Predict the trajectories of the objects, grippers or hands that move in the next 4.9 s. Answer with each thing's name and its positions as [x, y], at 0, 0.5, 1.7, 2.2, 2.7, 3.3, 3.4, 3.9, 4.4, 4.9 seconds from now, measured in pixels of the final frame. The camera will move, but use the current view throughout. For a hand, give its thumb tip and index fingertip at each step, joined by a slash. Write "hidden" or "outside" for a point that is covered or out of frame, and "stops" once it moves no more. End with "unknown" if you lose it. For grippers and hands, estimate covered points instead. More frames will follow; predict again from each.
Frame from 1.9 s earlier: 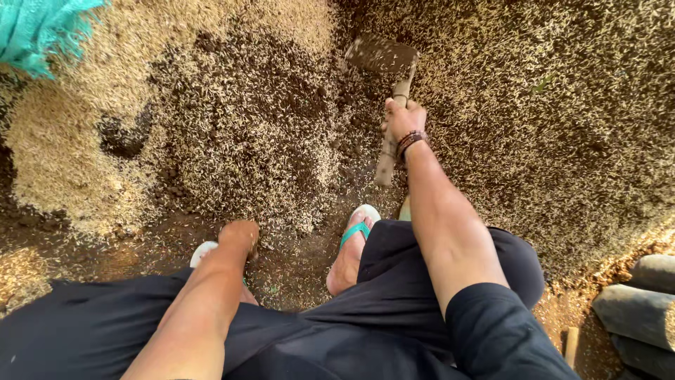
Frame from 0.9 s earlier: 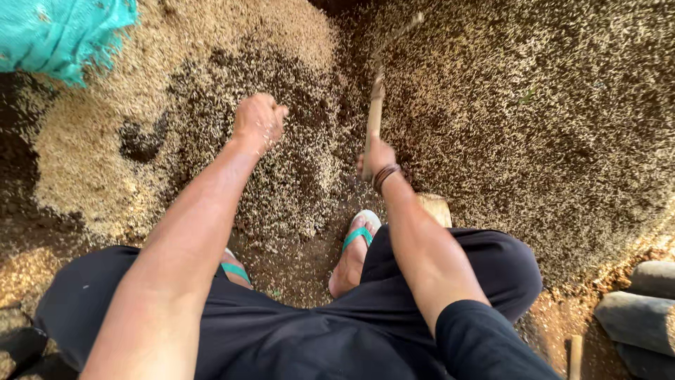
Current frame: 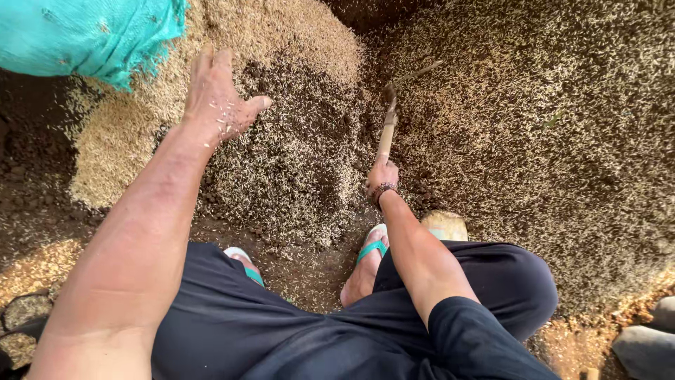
small hoe with wooden handle: [390, 120] [386, 99] [413, 41] [367, 105] [307, 157] [365, 82] [310, 94] [349, 85] [322, 110] outside
left hand: [269, 108]/[223, 51] [269, 113]/[234, 58] [252, 105]/[224, 68] [241, 131]/[216, 114] [252, 174]/[225, 177] [191, 148]/[158, 179] [193, 141]/[161, 174] [207, 130]/[170, 163] [202, 126]/[172, 161] [225, 114]/[171, 143]
right hand: [383, 154]/[373, 165] [377, 134]/[363, 147] [383, 83]/[379, 94] [354, 140]/[351, 143] [311, 206]/[319, 200] [326, 121]/[333, 121] [306, 138]/[312, 133] [314, 121]/[316, 124] [306, 167]/[316, 159] [326, 20]/[341, 16]

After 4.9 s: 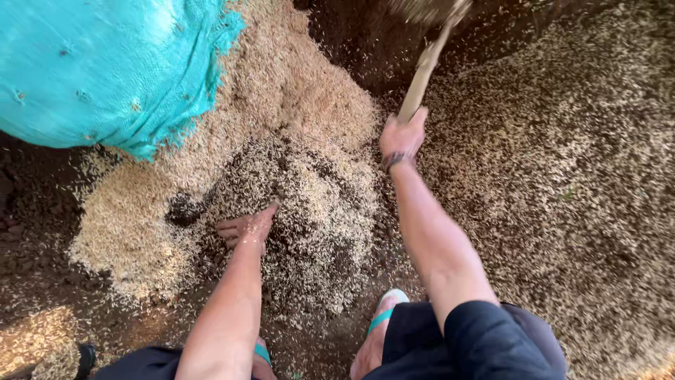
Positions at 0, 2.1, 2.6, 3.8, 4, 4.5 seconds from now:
small hoe with wooden handle: [428, 60] [414, 93] [386, 123] [387, 103] [492, 3] outside
left hand: [278, 199]/[218, 226] [275, 200]/[237, 220] stops
right hand: [393, 118]/[409, 115] [389, 164]/[394, 163] [365, 176]/[369, 174] [356, 148]/[366, 142] [424, 27]/[424, 33] [381, 39]/[396, 43]

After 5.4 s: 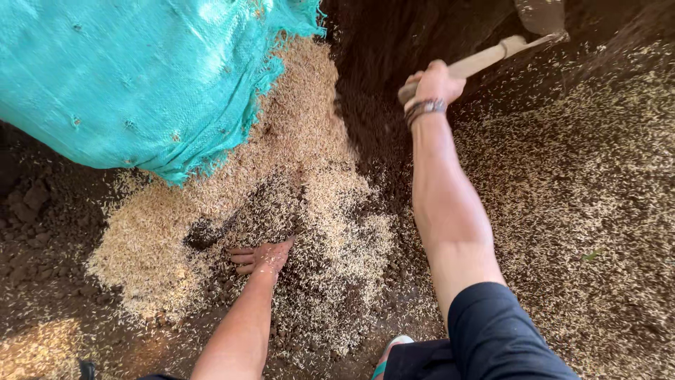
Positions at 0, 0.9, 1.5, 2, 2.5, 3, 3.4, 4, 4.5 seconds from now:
small hoe with wooden handle: [506, 49] [380, 189] [408, 220] [414, 162] [392, 204] [364, 234] [441, 167] [430, 240] [359, 304]
left hand: [295, 236]/[261, 248] [293, 241]/[258, 251] [289, 251]/[254, 259] [289, 247]/[253, 254] [286, 257]/[248, 262] [287, 254]/[247, 258] [288, 253]/[247, 257] [283, 267]/[239, 281] [284, 263]/[266, 272]
right hand: [426, 75]/[423, 76] [359, 221]/[352, 224] [376, 244]/[375, 235] [362, 196]/[360, 197] [368, 255]/[369, 251] [349, 280]/[354, 267] [391, 206]/[398, 204] [394, 284]/[398, 279] [335, 342]/[339, 339]

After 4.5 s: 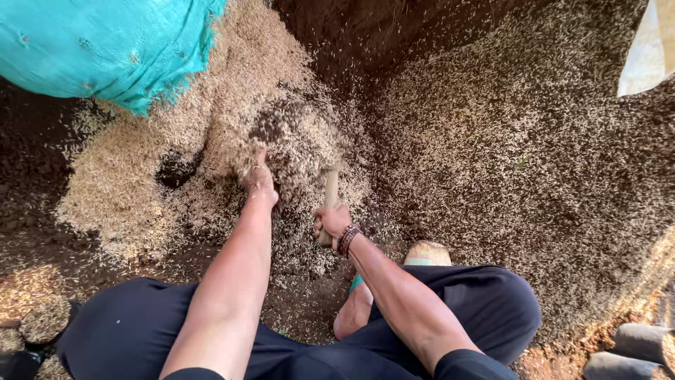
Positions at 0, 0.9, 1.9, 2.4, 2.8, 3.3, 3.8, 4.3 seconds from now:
small hoe with wooden handle: [332, 179] [317, 208] [378, 148] [326, 203] [345, 155] [329, 143] [349, 168] [330, 177]
left hand: [266, 146]/[250, 167] [255, 168]/[227, 194] [240, 182]/[226, 208] [246, 168]/[242, 189] [249, 123]/[252, 144] [194, 154]/[179, 192] [222, 147]/[232, 176] [242, 129]/[252, 144]
right hand: [315, 211]/[319, 210] [303, 226]/[303, 228] [349, 197]/[360, 192] [314, 220]/[314, 223] [336, 198]/[346, 186] [324, 196]/[331, 186] [330, 197]/[331, 199] [319, 209]/[323, 210]

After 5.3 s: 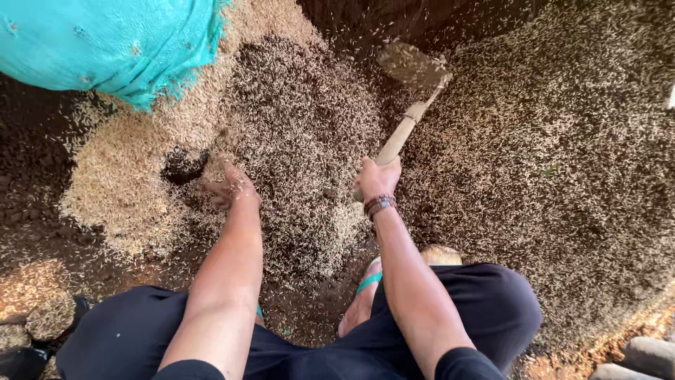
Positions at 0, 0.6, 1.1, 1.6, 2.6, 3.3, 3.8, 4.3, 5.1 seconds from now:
small hoe with wooden handle: [415, 113] [334, 200] [404, 122] [342, 178] [321, 54] [423, 113] [346, 166] [406, 134] [352, 207]
left hand: [219, 151]/[202, 186] [255, 133]/[250, 151] [245, 90]/[247, 114] [249, 159]/[231, 187] [235, 130]/[234, 152] [248, 131]/[216, 164] [271, 112]/[270, 137] [261, 131]/[249, 146] [260, 150]/[253, 168]
right hand: [362, 165]/[381, 156] [321, 222]/[324, 222] [370, 182]/[385, 174] [328, 232]/[337, 224] [326, 138]/[333, 126] [361, 165]/[373, 161] [338, 203]/[343, 195] [361, 186]/[373, 179] [334, 231]/[330, 232]

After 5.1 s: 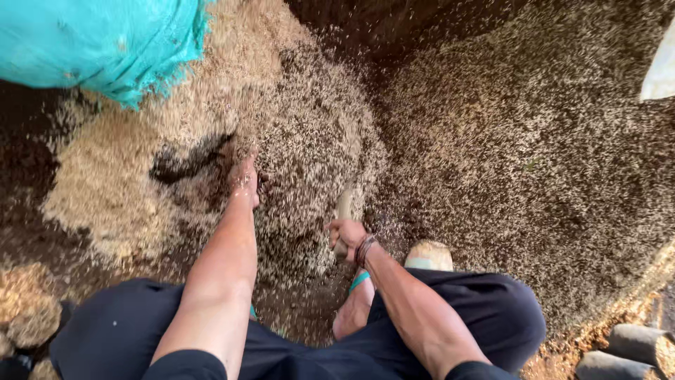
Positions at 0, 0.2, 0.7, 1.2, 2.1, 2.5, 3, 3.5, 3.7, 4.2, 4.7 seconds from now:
small hoe with wooden handle: [345, 203] [335, 206] [372, 112] [381, 132] [373, 129] [356, 151] [340, 205] [347, 194] [334, 209] [341, 189] [331, 204]
left hand: [253, 147]/[245, 166] [267, 135]/[262, 152] [270, 77]/[264, 88] [245, 150]/[211, 177] [277, 150]/[260, 150] [253, 135]/[272, 140] [226, 142]/[255, 148] [282, 173]/[272, 179] [276, 191]/[274, 192] [243, 145]/[263, 146] [255, 154]/[265, 145]
right hand: [327, 226]/[324, 228] [326, 217]/[327, 221] [346, 172]/[358, 163] [353, 189]/[364, 184] [344, 188]/[355, 180] [340, 216]/[352, 209] [349, 280]/[362, 266] [351, 255]/[363, 248] [337, 260]/[351, 249] [337, 246]/[348, 239] [337, 251]/[347, 248]

